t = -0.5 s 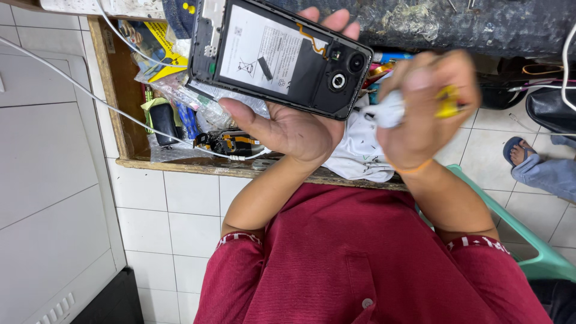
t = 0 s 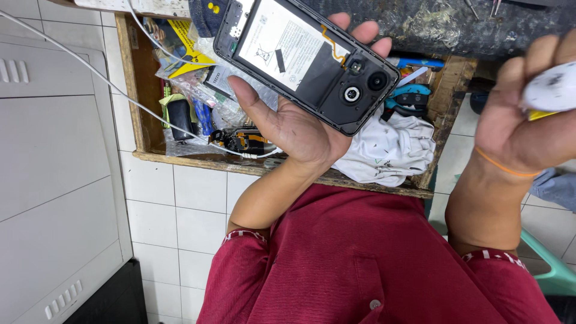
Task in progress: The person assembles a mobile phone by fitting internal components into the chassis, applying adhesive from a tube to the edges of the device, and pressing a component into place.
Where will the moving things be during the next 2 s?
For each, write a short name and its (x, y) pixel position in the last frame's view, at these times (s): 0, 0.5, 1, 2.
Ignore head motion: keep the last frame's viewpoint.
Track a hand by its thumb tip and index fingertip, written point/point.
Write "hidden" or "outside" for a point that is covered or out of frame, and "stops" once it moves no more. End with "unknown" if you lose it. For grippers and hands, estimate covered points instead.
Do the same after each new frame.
black smartphone with open back: (304, 59) (297, 61) (303, 62) (306, 125)
yellow and white adhesive tube: (551, 95) (439, 141) (405, 136) (414, 114)
left hand: (226, 81)/(334, 26) (229, 116)/(310, 26) (244, 123)/(315, 48) (250, 164)/(336, 88)
right hand: (571, 45)/(547, 66) (416, 110)/(434, 122) (374, 102)/(395, 123) (448, 97)/(433, 93)

